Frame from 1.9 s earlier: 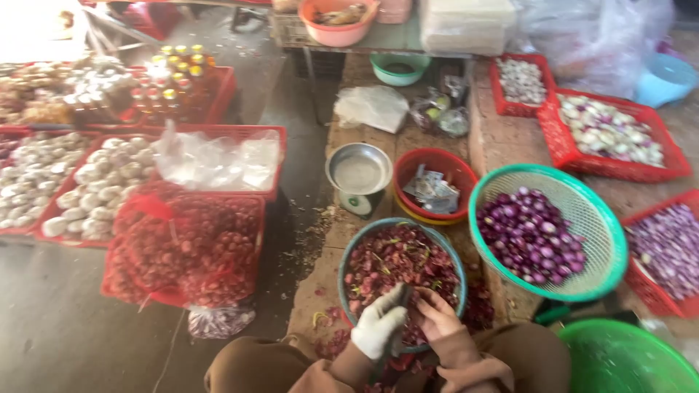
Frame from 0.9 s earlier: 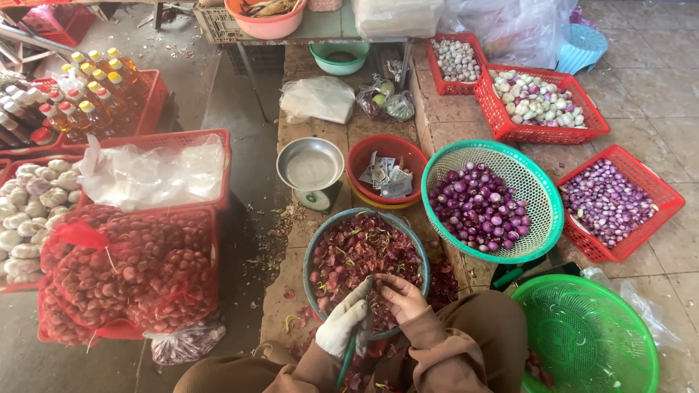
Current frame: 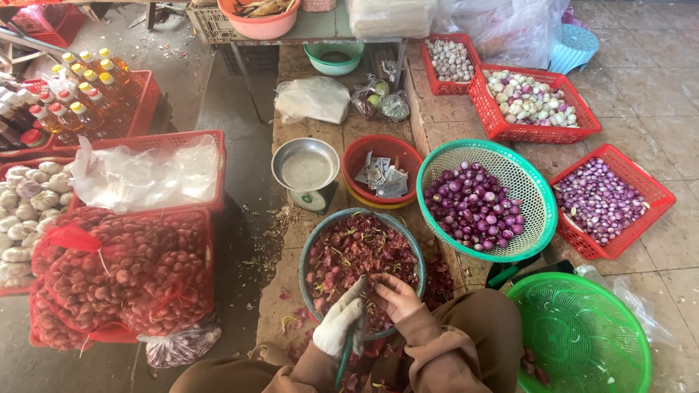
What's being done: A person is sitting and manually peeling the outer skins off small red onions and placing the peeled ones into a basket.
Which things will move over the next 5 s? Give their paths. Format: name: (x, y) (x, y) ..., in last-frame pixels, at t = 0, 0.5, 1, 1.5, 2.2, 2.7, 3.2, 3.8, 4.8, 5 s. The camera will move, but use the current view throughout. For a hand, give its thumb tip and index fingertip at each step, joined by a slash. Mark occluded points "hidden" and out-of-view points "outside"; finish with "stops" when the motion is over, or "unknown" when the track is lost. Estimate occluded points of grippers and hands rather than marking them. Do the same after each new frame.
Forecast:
small red onion: (372, 284) (374, 286) (375, 287) (374, 286) (372, 285) (371, 288) (370, 289) (416, 240) hidden hidden
left hand: (360, 301)/(366, 277) (370, 310)/(366, 278) (370, 310)/(366, 282) (370, 308)/(369, 279) (361, 306)/(368, 276) (358, 303)/(366, 280) (356, 298)/(354, 275) (346, 296)/(338, 272) (364, 310)/(352, 275) (372, 309)/(363, 283)
right hand: (377, 286)/(372, 277) (376, 288)/(374, 280) (374, 289)/(377, 281) (375, 287)/(378, 282) (375, 291)/(373, 278) (376, 292)/(374, 282) (373, 293)/(371, 278) (418, 260)/(417, 235) (374, 287)/(374, 279) (372, 289)/(373, 279)

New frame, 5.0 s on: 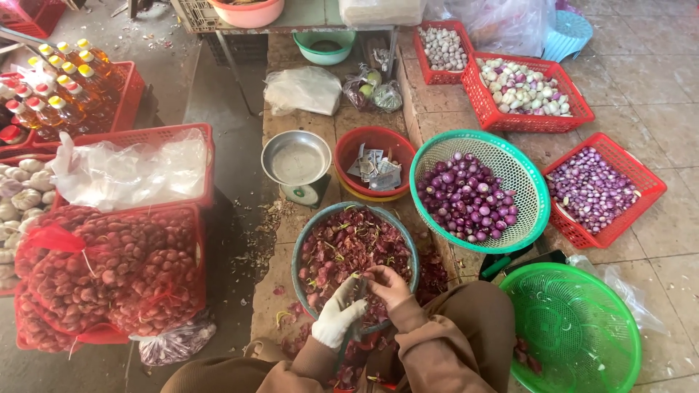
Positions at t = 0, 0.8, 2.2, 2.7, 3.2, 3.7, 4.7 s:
left hand: (367, 303)/(358, 276) (354, 299)/(357, 268) (350, 296)/(354, 269) (357, 307)/(358, 269) (347, 294)/(344, 266) (358, 306)/(363, 272) (350, 292)/(344, 270)
right hand: (367, 283)/(367, 273) (370, 282)/(365, 267) (370, 281)/(364, 268) (372, 283)/(370, 269) (369, 283)/(365, 266) (372, 286)/(369, 261) (395, 258)/(391, 243)

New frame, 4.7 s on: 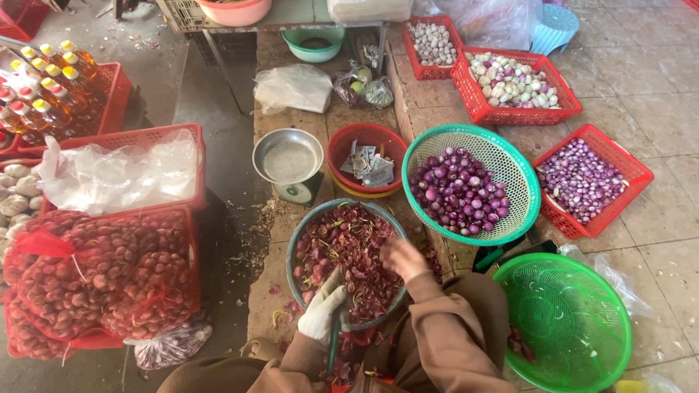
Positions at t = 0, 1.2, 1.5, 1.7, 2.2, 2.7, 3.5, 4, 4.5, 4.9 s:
green-handled knife: (335, 322) (340, 320) (333, 313) (329, 309) (343, 320) (357, 327) (335, 316) (333, 317) (336, 319) (343, 321)
small red onion: hidden hidden hidden (350, 304) (365, 284) (373, 287) (533, 319) hidden hidden hidden
left hand: (345, 288)/(339, 267) (348, 290)/(348, 268) (341, 282)/(336, 264) (337, 287)/(322, 259) (357, 297)/(343, 266) (370, 308)/(367, 276) (338, 284)/(332, 265) (338, 292)/(326, 268) (341, 291)/(332, 268) (351, 293)/(336, 270)
right hand: (390, 253)/(386, 239) (359, 278)/(353, 263) (363, 270)/(359, 264) (352, 303)/(343, 302) (367, 284)/(359, 273) (377, 288)/(370, 280) (428, 273)/(419, 271) (388, 295)/(385, 283) (388, 292)/(385, 279) (382, 264)/(370, 260)

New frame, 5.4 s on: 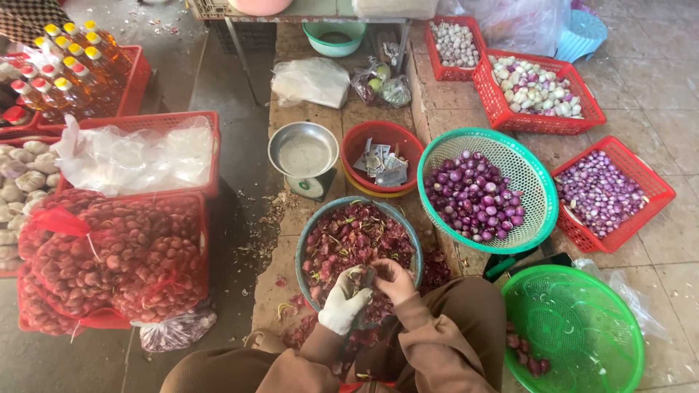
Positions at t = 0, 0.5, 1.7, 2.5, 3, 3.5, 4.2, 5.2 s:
green-handled knife: (359, 302) (344, 313) (356, 293) (364, 293) (367, 288) (365, 286) (341, 301) (356, 283)
left hand: (369, 291)/(363, 270) (346, 272)/(342, 275) (364, 281)/(355, 278) (371, 289)/(364, 260) (368, 298)/(363, 265) (368, 291)/(364, 263) (348, 271)/(337, 253) (362, 274)/(355, 253)
right hand: (369, 278)/(371, 264) (377, 273)/(371, 260) (365, 279)/(365, 270) (377, 264)/(376, 256) (377, 268)/(374, 256) (376, 266)/(372, 257) (370, 267)/(368, 254) (369, 267)/(367, 255)

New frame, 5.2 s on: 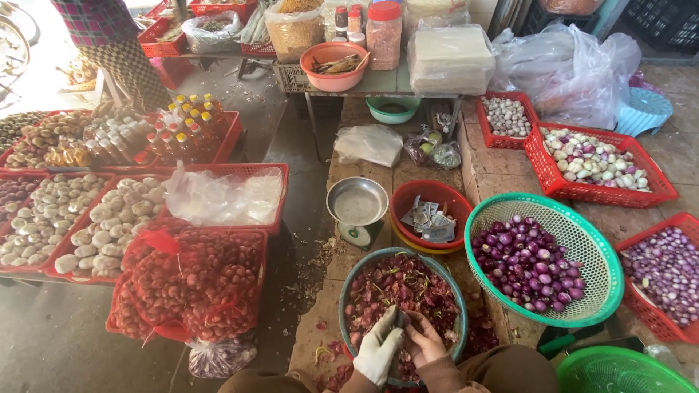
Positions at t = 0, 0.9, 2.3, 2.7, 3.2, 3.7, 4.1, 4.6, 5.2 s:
green-handled knife: (393, 338) (402, 343) (272, 267) (353, 335) (393, 323) (397, 319) (391, 320) (397, 322) (371, 342)
small red onion: (405, 321) (414, 324) (400, 304) (396, 295) (405, 300) stops
left hand: (400, 330)/(395, 308) (408, 343)/(402, 313) (269, 225)/(267, 238) (369, 299)/(370, 278) (395, 327)/(399, 290) (401, 326)/(399, 289) (400, 315)/(400, 303) (404, 328)/(400, 292) (392, 309)/(389, 281)
right hand: (408, 326)/(407, 312) (413, 326)/(417, 316) (405, 308)/(402, 295) (402, 296)/(398, 285) (408, 302)/(407, 293) (412, 305)/(414, 298) (409, 313)/(410, 305) (411, 308)/(410, 295) (413, 307)/(411, 296)

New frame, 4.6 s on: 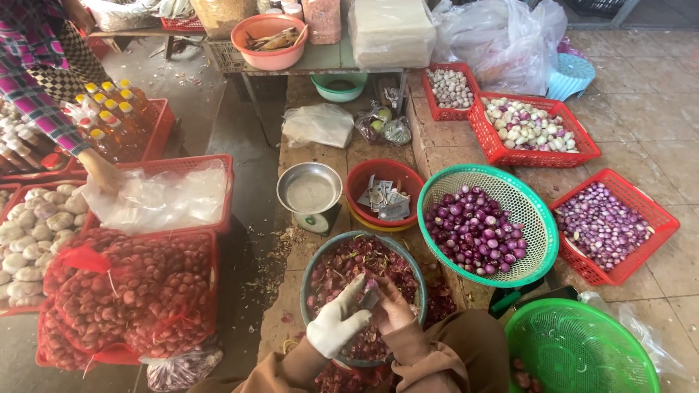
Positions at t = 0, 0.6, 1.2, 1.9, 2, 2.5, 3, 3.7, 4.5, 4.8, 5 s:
green-handled knife: (362, 308) (338, 331) (336, 322) (339, 321) (332, 323) (328, 316) (323, 321) (318, 320) (361, 313) stops
handful of onion skins: hidden hidden hidden hidden hidden (374, 306) (362, 342) hidden hidden hidden hidden
left hand: (369, 314)/(363, 277) (356, 296)/(351, 267) (345, 286)/(340, 267) (350, 294)/(339, 269) (345, 289)/(334, 264) (335, 282)/(333, 264) (332, 284)/(332, 263) (329, 285)/(329, 264) (370, 315)/(366, 283) (371, 312)/(371, 289) (370, 307)/(369, 292)
right hand: (375, 290)/(373, 277) (377, 290)/(375, 279) (377, 297)/(370, 284) (357, 305)/(363, 285) (346, 300)/(360, 270) (365, 308)/(365, 304) (364, 349)/(352, 342) (338, 327)/(337, 322) (377, 298)/(376, 287) stops

